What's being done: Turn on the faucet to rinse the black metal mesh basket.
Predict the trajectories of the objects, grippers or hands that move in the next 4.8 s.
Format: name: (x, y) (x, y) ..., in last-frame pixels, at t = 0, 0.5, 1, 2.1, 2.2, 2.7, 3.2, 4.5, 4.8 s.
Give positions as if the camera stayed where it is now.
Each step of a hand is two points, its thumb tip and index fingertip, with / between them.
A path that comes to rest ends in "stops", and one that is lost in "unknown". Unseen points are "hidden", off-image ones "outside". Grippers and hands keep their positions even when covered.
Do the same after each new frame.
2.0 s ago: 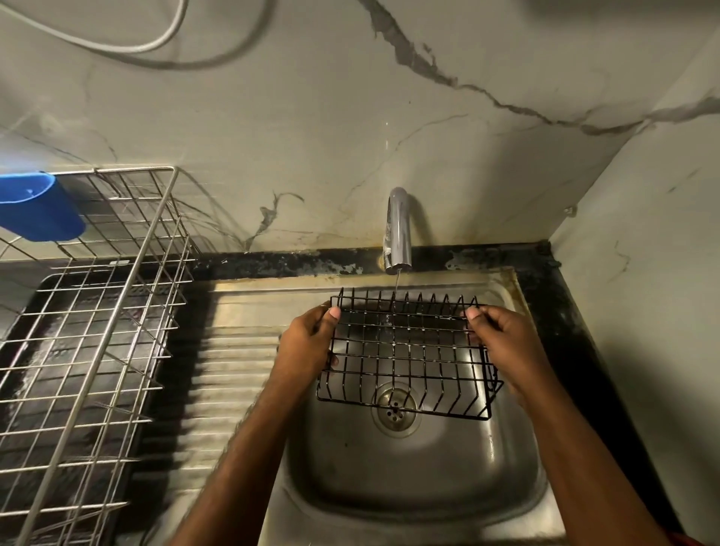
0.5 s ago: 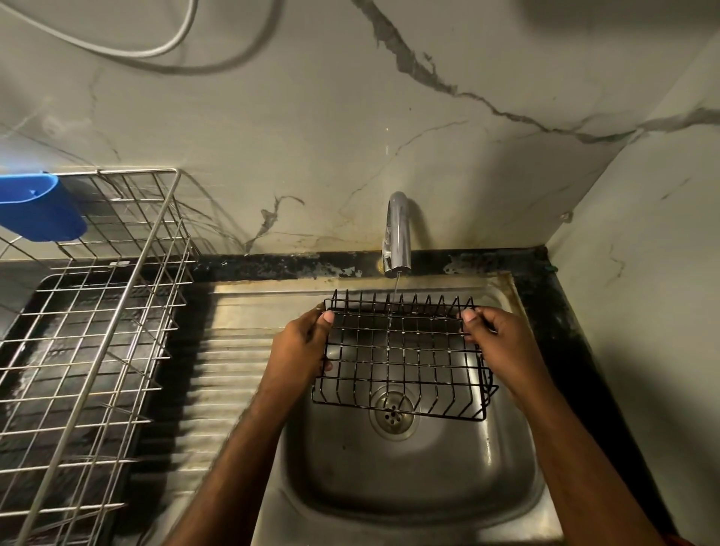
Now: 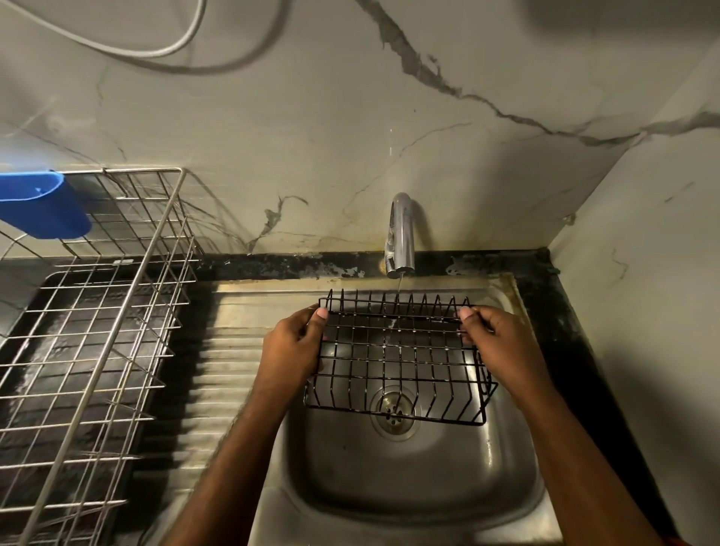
black wire basket: (397, 359) (397, 360) (393, 356) (390, 357) (392, 356) (383, 351) (386, 352) (367, 350) (362, 351)
left hand: (321, 307)/(328, 312) (319, 308)/(327, 317) (315, 305)/(320, 309) (311, 307)/(310, 312) (313, 308)/(311, 314) (307, 307)/(305, 313) (307, 308)/(307, 318) (290, 310)/(295, 338) (282, 309)/(288, 328)
right hand: (464, 309)/(456, 316) (464, 309)/(455, 317) (458, 304)/(450, 314) (455, 294)/(446, 307) (457, 293)/(447, 305) (448, 294)/(439, 305) (449, 294)/(439, 302) (431, 290)/(423, 299) (426, 294)/(418, 303)

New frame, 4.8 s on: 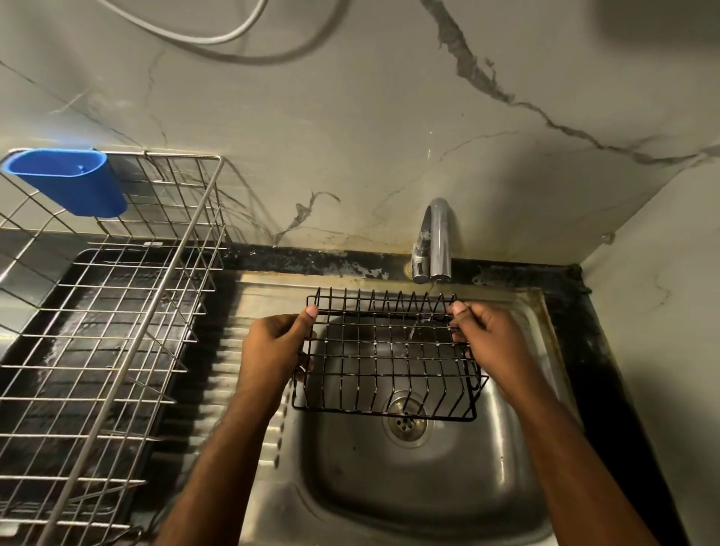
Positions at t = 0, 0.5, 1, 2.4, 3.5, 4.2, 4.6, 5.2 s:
black wire basket: (387, 356) (381, 357) (376, 356) (361, 360) (365, 360) (369, 370) stops
left hand: (311, 306)/(314, 326) (304, 308)/(307, 324) (297, 308)/(303, 324) (279, 314)/(287, 334) (282, 312)/(279, 322) (280, 323)/(278, 333) (273, 328)/(272, 334) (277, 331)/(276, 339)
right hand: (457, 304)/(447, 312) (454, 307)/(443, 314) (448, 305)/(439, 313) (426, 312)/(424, 309) (464, 298)/(446, 306) (460, 315)/(449, 306) (457, 314)/(446, 306) (453, 316)/(443, 304)

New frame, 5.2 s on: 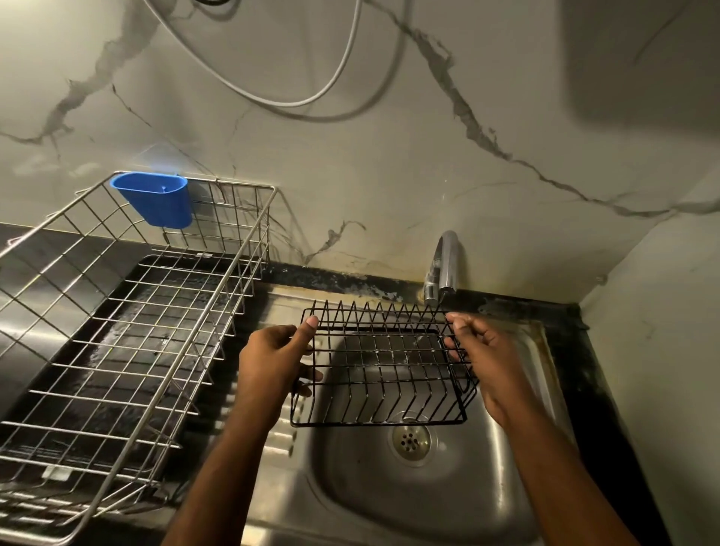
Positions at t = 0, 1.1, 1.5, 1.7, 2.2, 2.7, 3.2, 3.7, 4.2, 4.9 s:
black wire basket: (382, 365) (380, 362) (379, 361) (379, 360) (366, 350) (385, 356) (392, 368) (400, 373) (400, 372) (394, 375)
left hand: (313, 318)/(308, 330) (317, 309)/(290, 315) (318, 308)/(309, 326) (322, 310)/(306, 336) (344, 309)/(324, 333) (347, 311)/(332, 336) (345, 325)/(333, 346) (352, 338)/(346, 356) (351, 341)/(342, 355) (364, 351)/(371, 355)
right hand: (457, 324)/(449, 314) (455, 316)/(445, 308) (454, 316)/(445, 307) (454, 315)/(445, 307) (451, 325)/(442, 318) (463, 333)/(453, 335) (463, 331)/(458, 332) (474, 331)/(469, 333) (474, 328)/(470, 330) (464, 318)/(456, 319)

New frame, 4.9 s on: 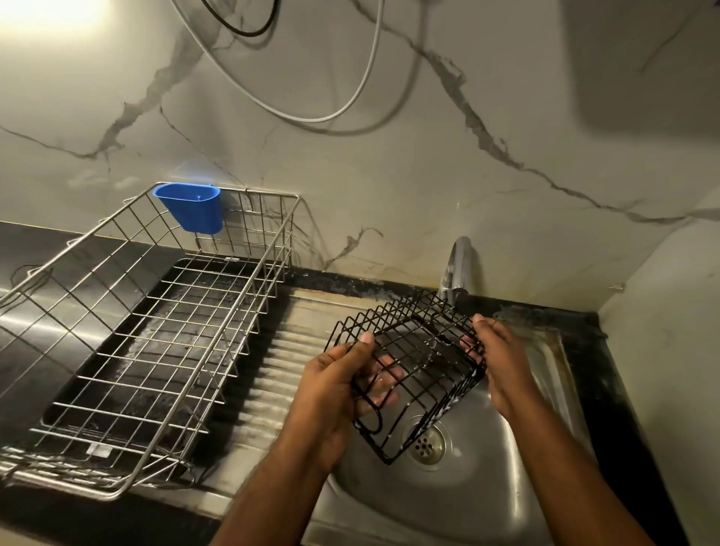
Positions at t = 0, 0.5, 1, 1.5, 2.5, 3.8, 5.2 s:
black wire basket: (406, 368) (409, 374) (421, 378) (425, 373) (403, 366) (398, 366) (421, 368)
left hand: (378, 340)/(385, 346) (388, 354)/(393, 349) (392, 350)/(400, 347) (377, 352)/(382, 352) (391, 337)/(394, 337) (385, 327)/(392, 335) (409, 370)/(406, 388)
right hand: (476, 318)/(468, 319) (481, 310)/(467, 320) (496, 314)/(485, 317) (492, 307)/(485, 311) (469, 307)/(462, 305) (465, 304)/(452, 305) (474, 316)/(474, 321)

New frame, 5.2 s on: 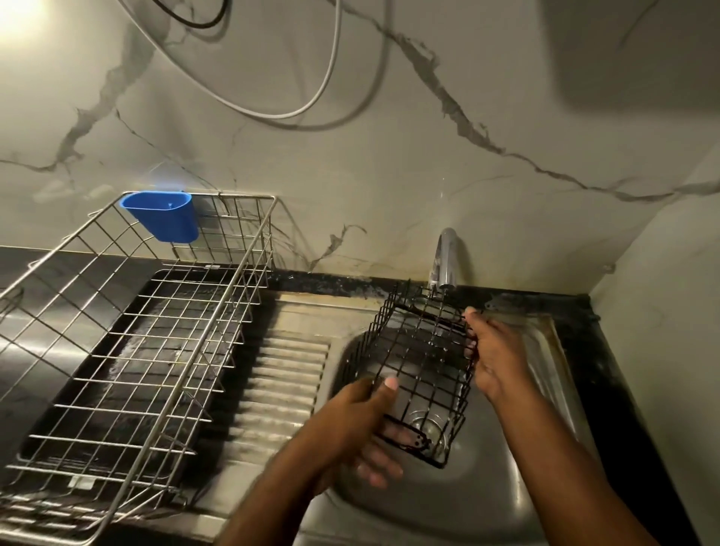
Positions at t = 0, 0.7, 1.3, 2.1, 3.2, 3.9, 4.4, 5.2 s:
black wire basket: (412, 371) (417, 377) (415, 392) (410, 386) (396, 346) (408, 358) (415, 374) (412, 377)
left hand: (399, 378)/(397, 396) (377, 335)/(360, 376) (381, 348)/(375, 373) (381, 335)/(378, 371) (414, 400)/(405, 401) (416, 408)/(397, 416) (337, 359)/(350, 388) (336, 361)/(347, 365)
right hand: (465, 312)/(465, 317) (473, 304)/(464, 310) (458, 307)/(446, 316) (451, 318)/(441, 317) (456, 301)/(445, 303) (422, 336)/(432, 313) (475, 355)/(479, 332) (471, 343)/(469, 337)

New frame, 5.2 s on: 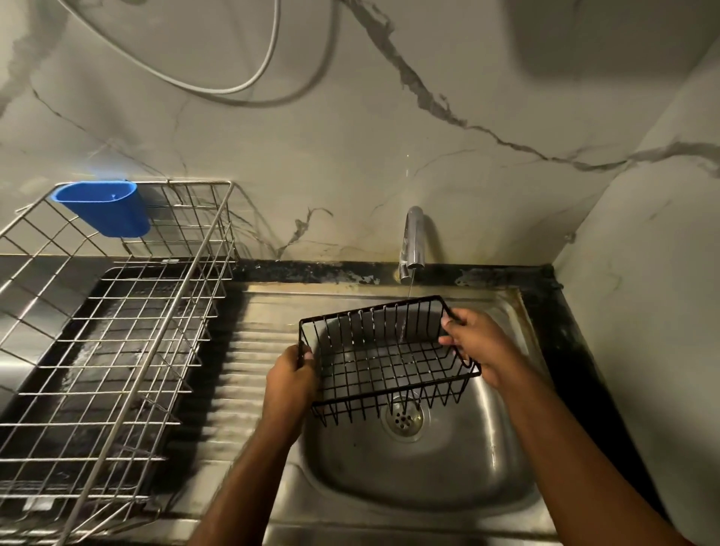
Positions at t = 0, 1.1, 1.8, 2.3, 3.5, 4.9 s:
black wire basket: (386, 359) (373, 354) (360, 352) (361, 351) (394, 347) (392, 342)
left hand: (308, 350)/(319, 353) (292, 353)/(294, 340) (275, 350)/(280, 335) (276, 352)/(280, 335) (312, 340)/(317, 329) (315, 331)/(324, 327)
right hand: (442, 320)/(440, 314) (438, 325)/(434, 303) (426, 324)/(425, 301) (427, 325)/(428, 299) (465, 324)/(460, 299) (463, 322)/(462, 298)

